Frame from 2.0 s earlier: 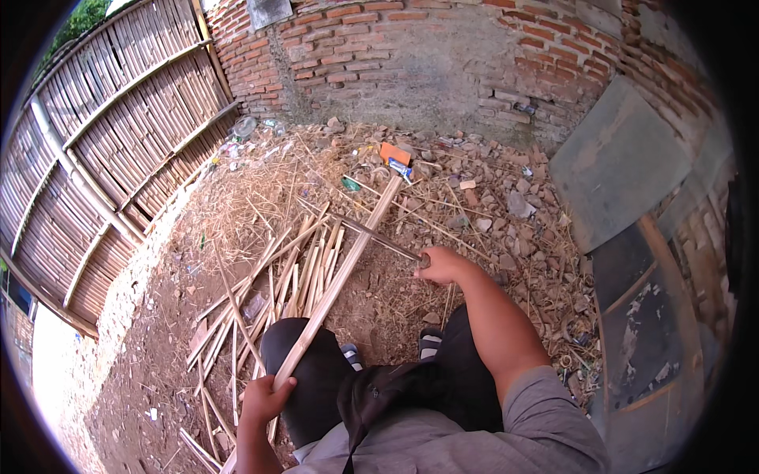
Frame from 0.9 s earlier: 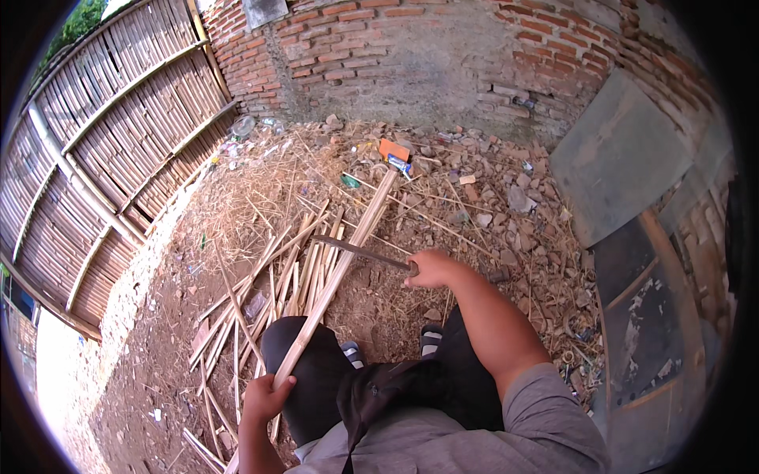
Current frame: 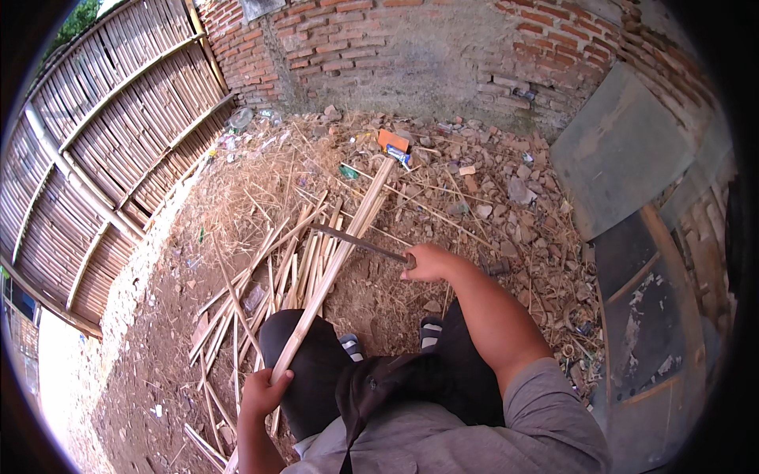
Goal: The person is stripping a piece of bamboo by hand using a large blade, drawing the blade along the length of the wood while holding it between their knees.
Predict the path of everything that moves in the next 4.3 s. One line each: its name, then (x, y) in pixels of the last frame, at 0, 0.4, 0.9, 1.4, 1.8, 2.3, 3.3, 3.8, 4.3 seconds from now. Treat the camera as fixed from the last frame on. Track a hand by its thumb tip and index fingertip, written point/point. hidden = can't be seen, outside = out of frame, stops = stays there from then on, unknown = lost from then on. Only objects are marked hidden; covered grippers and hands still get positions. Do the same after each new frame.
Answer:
long machete blade: (364, 244) (363, 243) (362, 243) (363, 244) (361, 243) (361, 244) (350, 251) (366, 241) (402, 195)
right hand: (404, 280)/(406, 264) (401, 279)/(404, 263) (400, 279)/(404, 263) (400, 280)/(403, 264) (401, 280)/(404, 263) (401, 281)/(404, 262) (389, 281)/(395, 265) (404, 270)/(409, 253) (414, 241)/(423, 237)

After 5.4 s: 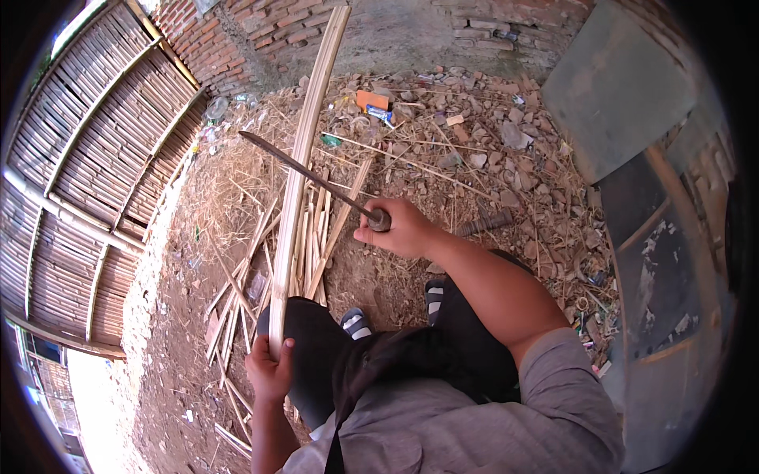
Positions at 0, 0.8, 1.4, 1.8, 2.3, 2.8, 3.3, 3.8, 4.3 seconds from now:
long machete blade: (320, 181) (325, 281) (325, 283) (338, 214) (325, 243) (321, 276) (333, 267) (332, 230) (348, 201)
long bamboo strip: (289, 219) (319, 293) (326, 299) (323, 297) (320, 304) (310, 316) (313, 324) stops
left hand: (290, 342)/(280, 345) (299, 391)/(293, 389) (301, 390)/(298, 396) (302, 389)/(297, 396) (301, 394)/(298, 400) (291, 402)/(289, 406) (295, 385)/(289, 398) (297, 382)/(291, 393) (301, 382)/(292, 394)
right hand: (358, 236)/(371, 227) (385, 272)/(384, 264) (381, 277)/(380, 264) (384, 249)/(388, 232) (378, 269)/(382, 247) (375, 286)/(373, 260) (388, 269)/(389, 253) (381, 252)/(387, 238) (389, 237)/(395, 221)

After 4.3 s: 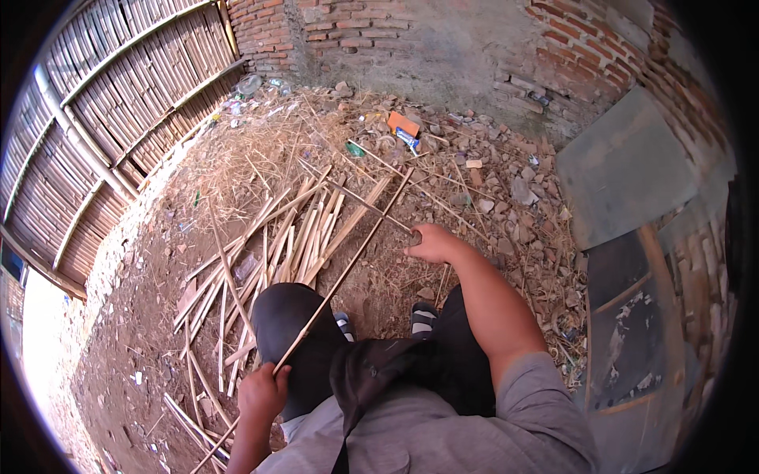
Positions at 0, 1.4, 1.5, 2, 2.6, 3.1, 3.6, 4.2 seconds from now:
long machete blade: (372, 209) (346, 261) (333, 286) (347, 260) (363, 233) (349, 258) (352, 253) (361, 239)
right hand: (402, 251)/(410, 238) (393, 281)/(395, 266) (389, 291)/(391, 279) (394, 281)/(398, 267) (400, 271)/(403, 250) (395, 287)/(397, 274) (396, 281)/(400, 266) (401, 274)/(404, 256)

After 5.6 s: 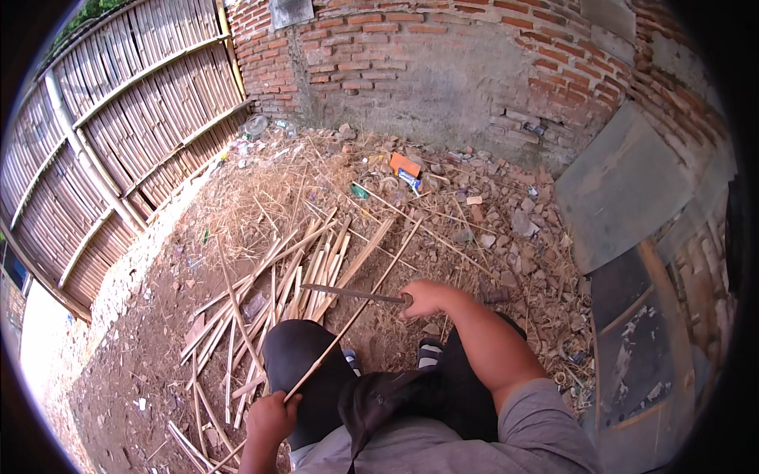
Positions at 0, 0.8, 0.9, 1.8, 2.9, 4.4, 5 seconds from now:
long machete blade: (358, 294) (362, 281) (370, 277) (365, 283) (364, 282) (366, 281) (363, 276)
right hand: (402, 319)/(405, 306) (403, 317)/(405, 302) (406, 311)/(409, 293) (404, 314)/(408, 303) (399, 315)/(409, 300) (391, 305)/(410, 293) (402, 306)/(407, 288)

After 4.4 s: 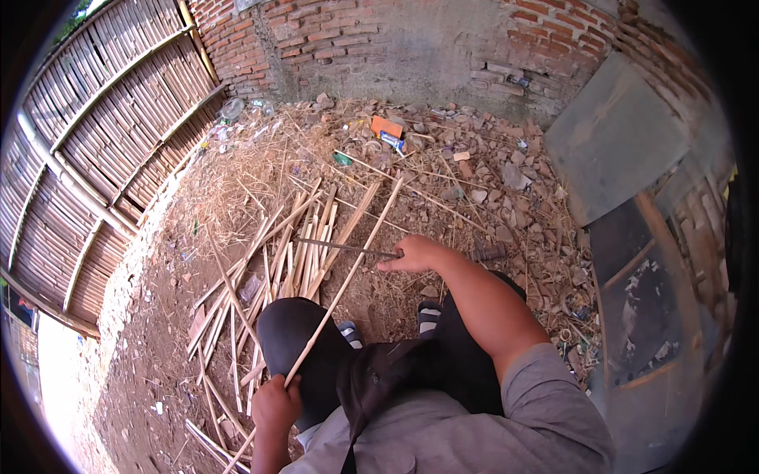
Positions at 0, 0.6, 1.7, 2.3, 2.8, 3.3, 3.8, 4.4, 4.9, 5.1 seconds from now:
long machete blade: (352, 249) (349, 245) (351, 244) (349, 252) (346, 257) (346, 257) (349, 251) (354, 238) (362, 227) (342, 260)
right hand: (380, 271)/(400, 257) (392, 271)/(396, 252) (392, 272)/(395, 252) (393, 276)/(394, 259) (394, 278)/(393, 263) (394, 278)/(394, 262) (396, 275)/(396, 258) (397, 266)/(399, 250) (397, 261)/(403, 250) (391, 278)/(390, 262)

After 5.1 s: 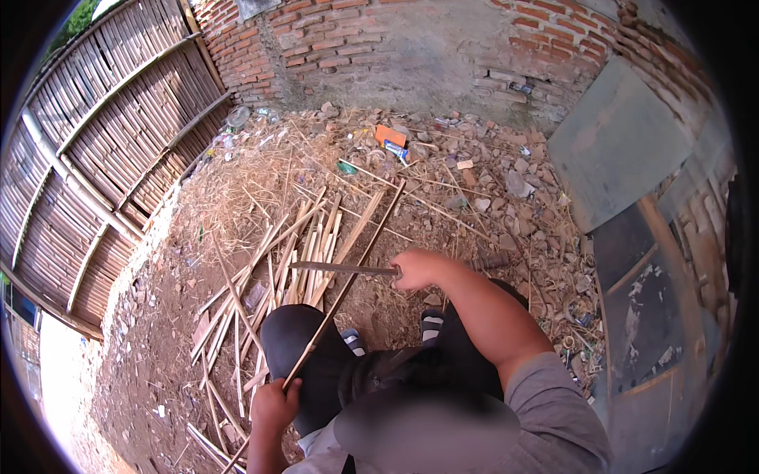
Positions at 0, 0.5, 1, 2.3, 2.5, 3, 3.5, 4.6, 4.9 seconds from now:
long machete blade: (347, 268) (362, 242) (353, 257) (354, 254) (354, 255) (354, 254) (354, 253) (346, 269) (359, 247)
right hand: (396, 286)/(395, 270) (401, 271)/(405, 259) (399, 281)/(402, 271) (399, 278)/(400, 264) (400, 279)/(398, 263) (398, 280)/(398, 263) (399, 281)/(398, 265) (400, 284)/(399, 270) (404, 265)/(409, 251)

